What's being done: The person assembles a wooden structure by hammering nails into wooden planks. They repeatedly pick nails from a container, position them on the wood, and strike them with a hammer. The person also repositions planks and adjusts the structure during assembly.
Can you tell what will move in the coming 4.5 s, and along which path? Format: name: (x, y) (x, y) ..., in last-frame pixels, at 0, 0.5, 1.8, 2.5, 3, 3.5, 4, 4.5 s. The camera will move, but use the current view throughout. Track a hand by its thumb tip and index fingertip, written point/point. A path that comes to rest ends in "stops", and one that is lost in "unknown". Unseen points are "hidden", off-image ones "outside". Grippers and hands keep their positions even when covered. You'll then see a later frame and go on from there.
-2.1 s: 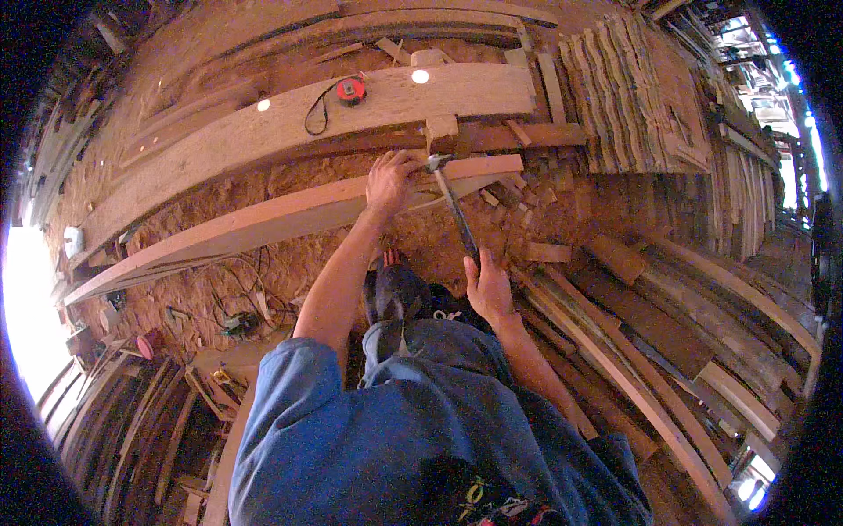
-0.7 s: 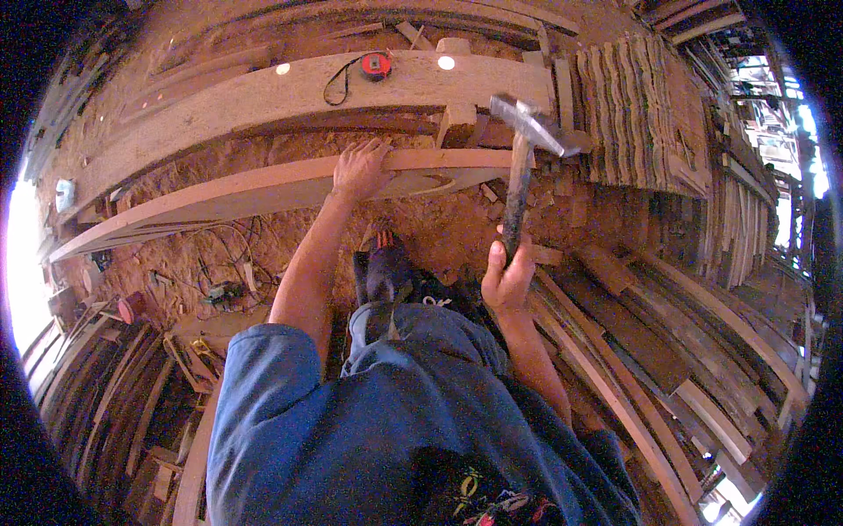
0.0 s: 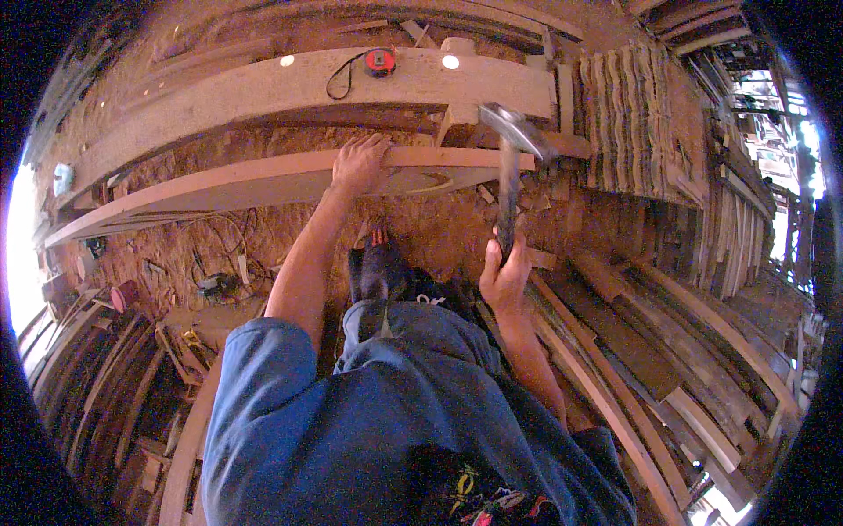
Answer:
hammer with dark handle: (508, 181) (465, 198) (510, 194) (484, 188) (418, 35) (359, 20) (98, 215) (88, 293)
red tape measure: (379, 62) (379, 62) (379, 62) (379, 62) (399, 61) (350, 57) (119, 237) (103, 297)
left hand: (388, 170)/(388, 141) (387, 172)/(385, 143) (386, 174)/(380, 151) (383, 156)/(388, 145) (334, 193)/(323, 165) (234, 318)/(235, 322) (117, 289)/(125, 278) (97, 295)/(107, 285)
right hand: (490, 241)/(503, 226) (475, 245)/(489, 237) (478, 242)/(490, 233) (461, 232)/(471, 227) (393, 62)/(418, 61) (340, 56)/(363, 53) (123, 249)/(112, 230) (104, 308)/(97, 299)

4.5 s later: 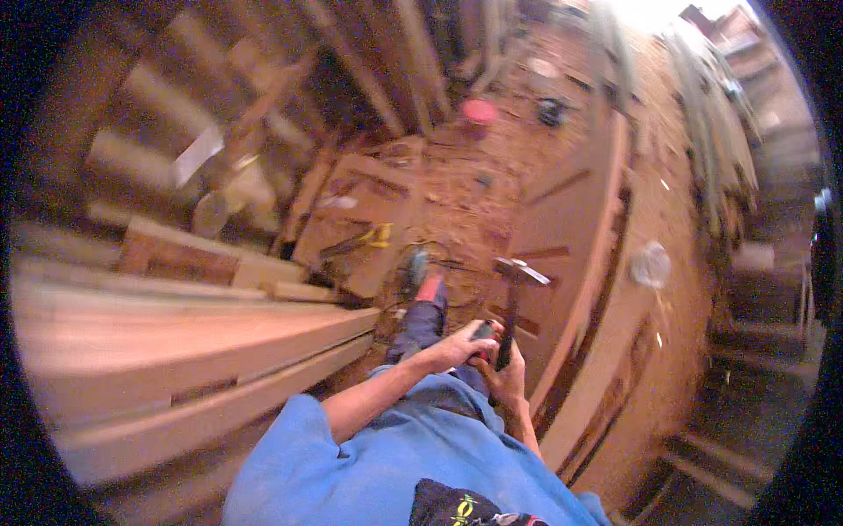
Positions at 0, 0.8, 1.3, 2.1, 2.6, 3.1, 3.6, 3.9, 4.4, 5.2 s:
hammer with dark handle: (511, 312) (652, 318) (687, 245) (426, 170) (375, 190) (394, 175) (469, 194) stops
red tape measure: (485, 337) (462, 202) (414, 224) (412, 219) (402, 225) (362, 199) stops
white plastic tub of nails: (649, 264) (646, 288) (653, 226) (416, 196) (364, 212) (353, 207) stops
left hand: (492, 343)/(493, 327) (461, 224)/(457, 218) (424, 242)/(421, 242) (440, 245)/(435, 253) (441, 246)/(433, 252) (394, 219)/(395, 228) (382, 219)/(380, 229) (387, 221)/(373, 234) (363, 210)/(362, 214) (357, 217)/(356, 218)
right hand: (469, 358)/(491, 326) (637, 299)/(633, 304) (661, 248)/(667, 246) (433, 194)/(438, 192) (377, 211)/(382, 205) (403, 197)/(405, 196) (469, 217)/(476, 218) stops

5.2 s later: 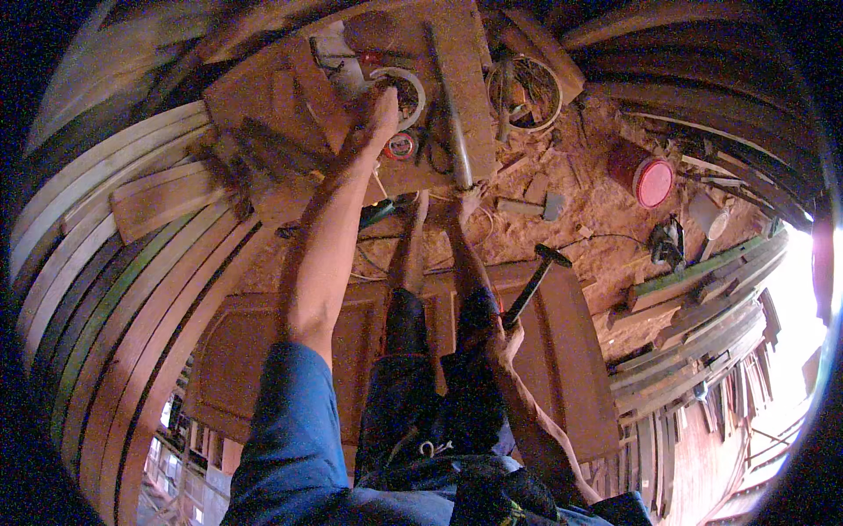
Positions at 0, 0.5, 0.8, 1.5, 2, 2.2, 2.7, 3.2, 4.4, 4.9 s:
left hand: (391, 90)/(391, 84) (387, 105)/(396, 87) (395, 113)/(401, 103) (400, 113)/(393, 105) (425, 244)/(424, 241) (427, 215)/(424, 205) (393, 121)/(391, 113) (392, 106)/(390, 102) (378, 65)/(369, 64) (325, 132)/(332, 131)

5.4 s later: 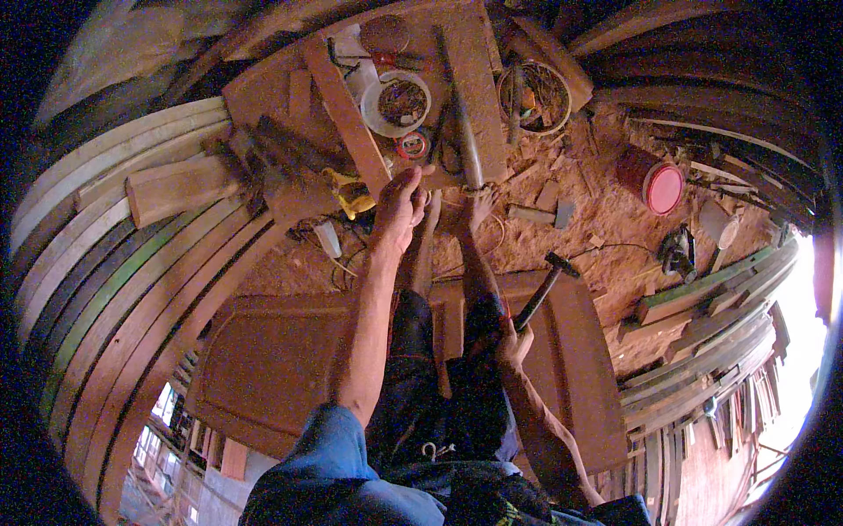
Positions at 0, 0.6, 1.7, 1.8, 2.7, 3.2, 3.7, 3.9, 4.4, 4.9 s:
hammer with dark handle: (540, 295) (540, 295) (543, 297) (539, 293) (528, 296) (536, 301) (571, 396) (594, 432) (551, 489) (558, 475)
long metal nail: (425, 171) (420, 132) hidden hidden hidden hidden hidden (536, 453) (604, 456) (613, 435)
left hand: (412, 165)/(428, 166) (416, 129)/(428, 134) (407, 145)/(407, 140) (408, 143)/(408, 138) (413, 132)/(419, 122) (504, 313)/(508, 297) (507, 429)/(513, 422) (531, 456)/(537, 451) (604, 457)/(606, 452) (614, 433)/(615, 430)
right hand: (509, 316)/(507, 325) (511, 318)/(509, 324) (508, 317)/(508, 326) (509, 317)/(509, 325) (491, 317)/(496, 318) (501, 325)/(491, 324) (522, 415)/(525, 415) (559, 455)/(550, 450) (538, 494)/(536, 488) (543, 486)/(539, 475)

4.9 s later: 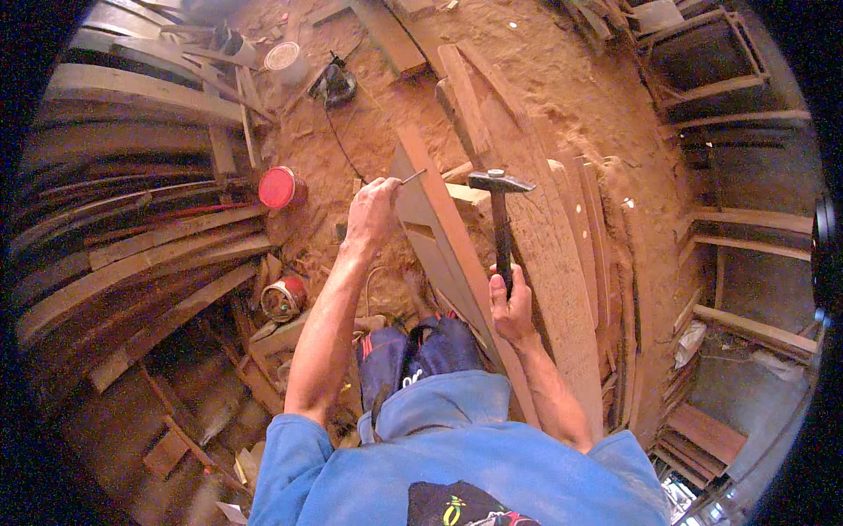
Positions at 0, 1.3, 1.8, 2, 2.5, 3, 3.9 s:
hammer with dark handle: (502, 230) (489, 191) (463, 194) (460, 191) (467, 189) (492, 199) (513, 178)
right hand: (492, 275)/(492, 270) (493, 235)/(501, 233) (478, 238)/(486, 234) (475, 236)/(482, 231) (485, 226)/(493, 226) (495, 240)/(503, 241) (480, 228)/(491, 223)

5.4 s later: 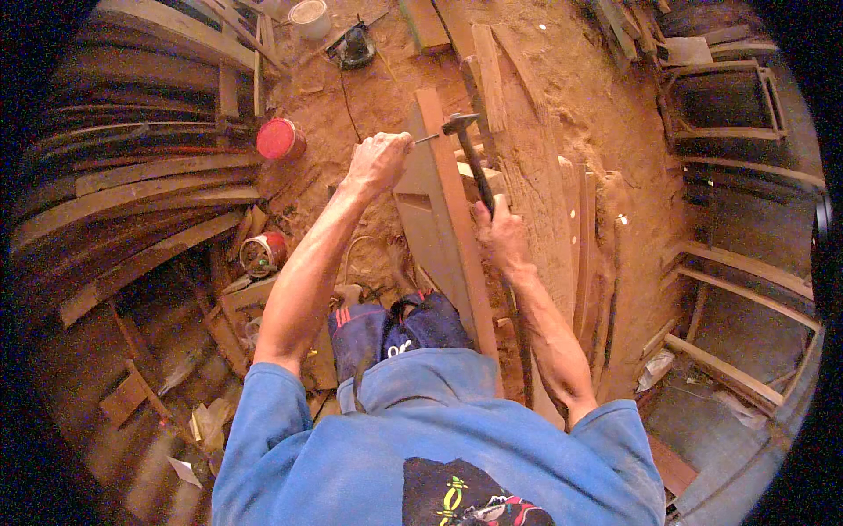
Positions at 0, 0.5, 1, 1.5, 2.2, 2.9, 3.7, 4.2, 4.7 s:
hammer with dark handle: (474, 163) (499, 204) (522, 194) (539, 189) (526, 190) (513, 280) (491, 244) (502, 218) (525, 230)
long metal nail: (424, 139) (385, 172) hidden hidden hidden (448, 206) (443, 197) stops
left hand: (398, 153)/(403, 148) (379, 189)/(382, 189) (356, 311)/(359, 313) (382, 314)/(384, 315) (390, 310)/(391, 310) (431, 221)/(434, 212) (428, 209)/(423, 208) stops
right hand: (483, 204)/(495, 208) (467, 229)/(488, 227) (495, 218)/(513, 217) (516, 208)/(531, 210) (504, 211)/(519, 211) (490, 303)/(496, 299) (487, 280)/(495, 267) (490, 266)/(497, 257) (488, 264)/(494, 261)

